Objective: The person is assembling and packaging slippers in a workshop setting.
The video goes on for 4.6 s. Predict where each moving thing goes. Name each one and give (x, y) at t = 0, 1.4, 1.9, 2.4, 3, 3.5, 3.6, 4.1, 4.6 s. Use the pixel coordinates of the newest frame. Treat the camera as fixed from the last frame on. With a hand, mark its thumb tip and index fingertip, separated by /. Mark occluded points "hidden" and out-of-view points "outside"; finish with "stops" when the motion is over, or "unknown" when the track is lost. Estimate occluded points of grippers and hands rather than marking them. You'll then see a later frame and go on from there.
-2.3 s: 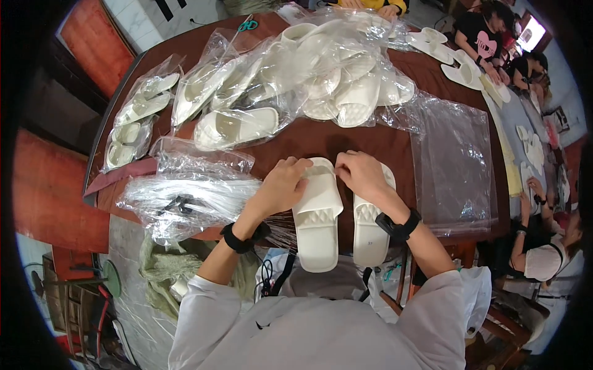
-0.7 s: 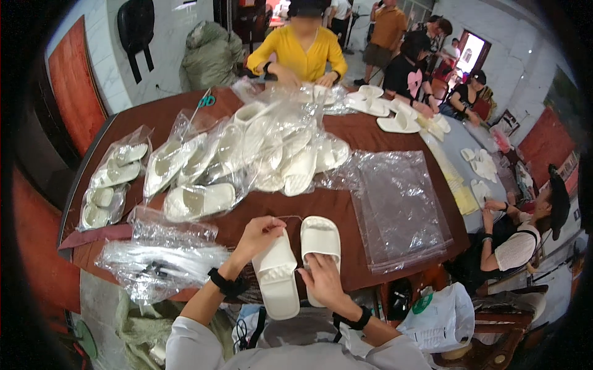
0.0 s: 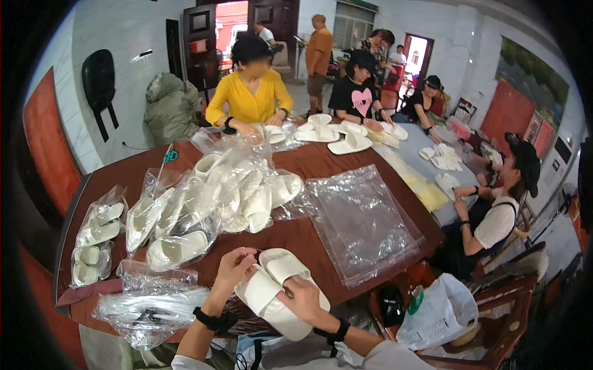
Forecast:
white slipper: (271, 303) (394, 205) stops
white slipper: (296, 281) (413, 203) stops
white slipper: hidden hidden hidden hidden (272, 247) (282, 270) (276, 274) (218, 240) (195, 226)
white slipper: hidden hidden hidden hidden (251, 215) (273, 234) (270, 238) (255, 223) (233, 210)
clear plastic bag: hidden hidden (220, 186) (232, 175) (267, 220) (294, 243) (289, 249) (239, 228) (206, 204)
left hand: (252, 256)/(255, 252) (344, 288)/(348, 262) (224, 203)/(205, 183) (241, 193)/(243, 187) (279, 261)/(274, 243) (226, 254)/(235, 254) (225, 247)/(230, 245) (199, 187)/(216, 173) (179, 138)/(184, 128)
right hand: (278, 291)/(286, 288) (401, 214)/(404, 206) (289, 278)/(285, 274) (282, 268)/(279, 257) (288, 241)/(285, 235) (306, 262)/(300, 254) (302, 271)/(294, 263) (267, 308)/(260, 301) (273, 288)/(268, 280)

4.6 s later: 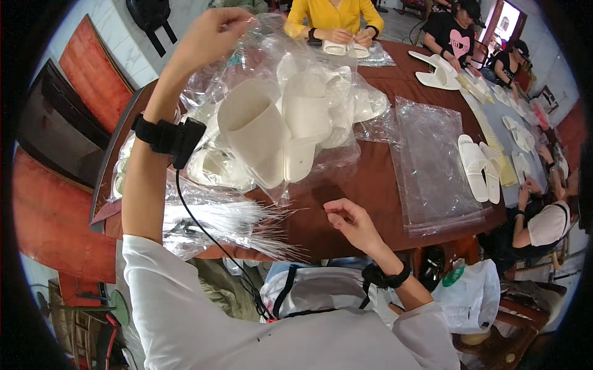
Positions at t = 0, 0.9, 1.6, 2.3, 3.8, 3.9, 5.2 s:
white slipper: (304, 118) (295, 136) stops
clear plastic bag: (273, 106) (100, 96) (328, 227) (335, 221) (372, 205) (372, 205) (436, 162)
right hand: (330, 217)/(327, 207) (316, 200)/(318, 181) (400, 221)/(393, 215) (394, 157)/(389, 162) (433, 204)/(427, 206) (432, 206)/(427, 207) (474, 182)/(481, 173)

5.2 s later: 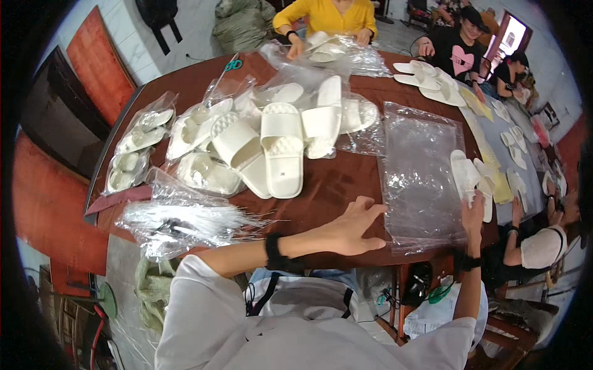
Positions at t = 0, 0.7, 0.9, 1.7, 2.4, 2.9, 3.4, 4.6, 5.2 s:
white slipper: (242, 154) (242, 154) (243, 154) (264, 221) (266, 224) (266, 226) (269, 226) stops
white slipper: (282, 149) (282, 149) (279, 150) (321, 212) stops
thin plastic tie: hidden hidden hidden hidden (275, 226) (280, 207) (280, 204) (280, 190) (293, 187)
left hand: (381, 245)/(384, 207) (249, 170)/(250, 172) (255, 171)/(249, 171) (257, 242)/(248, 212) (253, 250)/(249, 222) (275, 187)/(270, 189) (275, 185)/(275, 185) (270, 168)/(278, 163) (290, 192)/(293, 187)
right hand: (465, 198)/(473, 189) (300, 192)/(309, 180) (295, 179)/(304, 179) (351, 243)/(353, 242) (299, 234)/(302, 228) (284, 230)/(288, 230) (283, 227)/(284, 222) (288, 212)/(290, 208) (295, 185)/(298, 183)

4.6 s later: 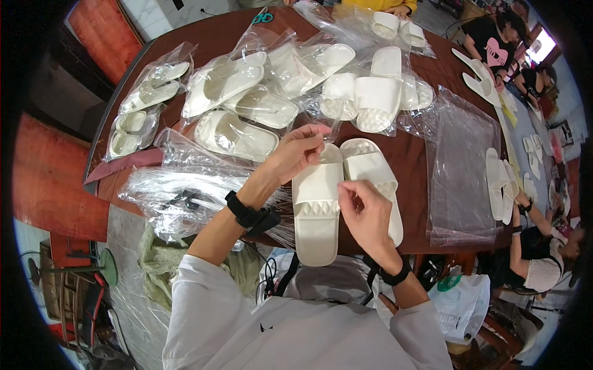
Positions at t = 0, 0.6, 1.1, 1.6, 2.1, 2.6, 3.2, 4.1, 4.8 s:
white slipper: (317, 203) (317, 203) (317, 203) (317, 203) (327, 207) (375, 220) (502, 198) (498, 177) (498, 177)
white slipper: (373, 190) (373, 190) (373, 190) (373, 190) (374, 190) (413, 207) (522, 212) (513, 193) (513, 193)
clear plastic bag: (464, 167) (464, 167) (464, 167) (464, 167) (464, 167) (464, 167) (464, 167) (470, 180) (469, 185)
thin plastic tie: (332, 164) (346, 162) (347, 161) (336, 148) hidden hidden hidden hidden hidden
left hand: (320, 136)/(329, 131) (343, 168)/(345, 162) (345, 166)/(342, 165) (335, 164)/(333, 146) (320, 202)/(315, 153) (361, 230)/(372, 174) (394, 256)/(414, 225) (387, 262)/(407, 233) (337, 259)/(350, 226)
right hand: (341, 191)/(344, 187) (350, 160)/(353, 158) (350, 164)/(355, 163) (382, 179)/(384, 172) (346, 202)/(358, 192) (392, 220)/(400, 217) (524, 196)/(522, 202) (434, 153)/(441, 133) (401, 149)/(410, 143)

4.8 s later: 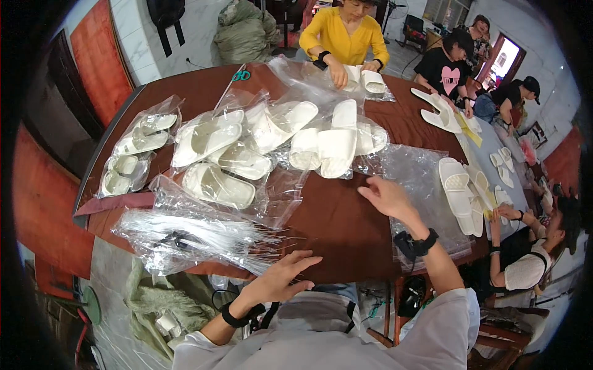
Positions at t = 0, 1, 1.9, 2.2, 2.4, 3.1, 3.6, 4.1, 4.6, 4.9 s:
clear plastic bag: (310, 157) (337, 137) (263, 182) (187, 261) (223, 269) (301, 236) (309, 245) (301, 239) (328, 240) (330, 237)
white slipper: (339, 141) (346, 132) (330, 159) stops
white slipper: (306, 149) (314, 146) (303, 192) stops
left hand: (312, 287)/(320, 258) (305, 150)/(326, 164) (181, 63)/(201, 66) (90, 162)/(124, 142) (155, 160)/(179, 154) (274, 195)/(276, 191) (288, 172)/(292, 178) (285, 165)/(284, 167) (278, 228)/(276, 220) (283, 231)/(291, 220)
right hand: (361, 189)/(371, 183) (372, 113)/(359, 114) (322, 258)/(312, 255) (347, 266)/(339, 262) (355, 252)/(349, 236) (379, 252)/(383, 253) (390, 256)/(392, 255) (395, 254)/(397, 256) (412, 249)/(413, 251) (409, 234)/(419, 218)

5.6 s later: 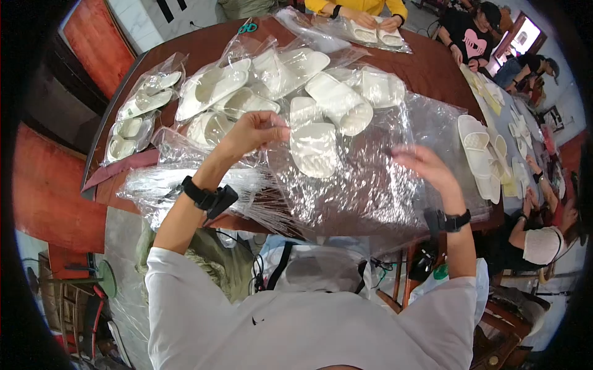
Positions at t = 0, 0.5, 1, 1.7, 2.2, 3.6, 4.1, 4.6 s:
clear plastic bag: (352, 176) (381, 161) (447, 164) (445, 163) (446, 157) stops
white slipper: (339, 103) (339, 103) (339, 103) (339, 103) (339, 103) (358, 118) (366, 199) (360, 203)
white slipper: (312, 137) (312, 137) (312, 137) (312, 137) (312, 137) (320, 144) (345, 162) (329, 168)
left hand: (287, 134)/(285, 132) (316, 113)/(313, 115) (420, 195)/(433, 163) (427, 197)/(432, 174) (326, 165)/(326, 138) (322, 146)/(341, 124) (370, 195)/(358, 171) (353, 202)/(343, 174)
right hand: (400, 155)/(394, 151) (437, 200)/(433, 203) (475, 176)/(474, 184) (481, 180)/(480, 184) (448, 186)/(450, 180) (382, 155)/(379, 147) (410, 154)/(397, 155) (408, 183)/(408, 175)

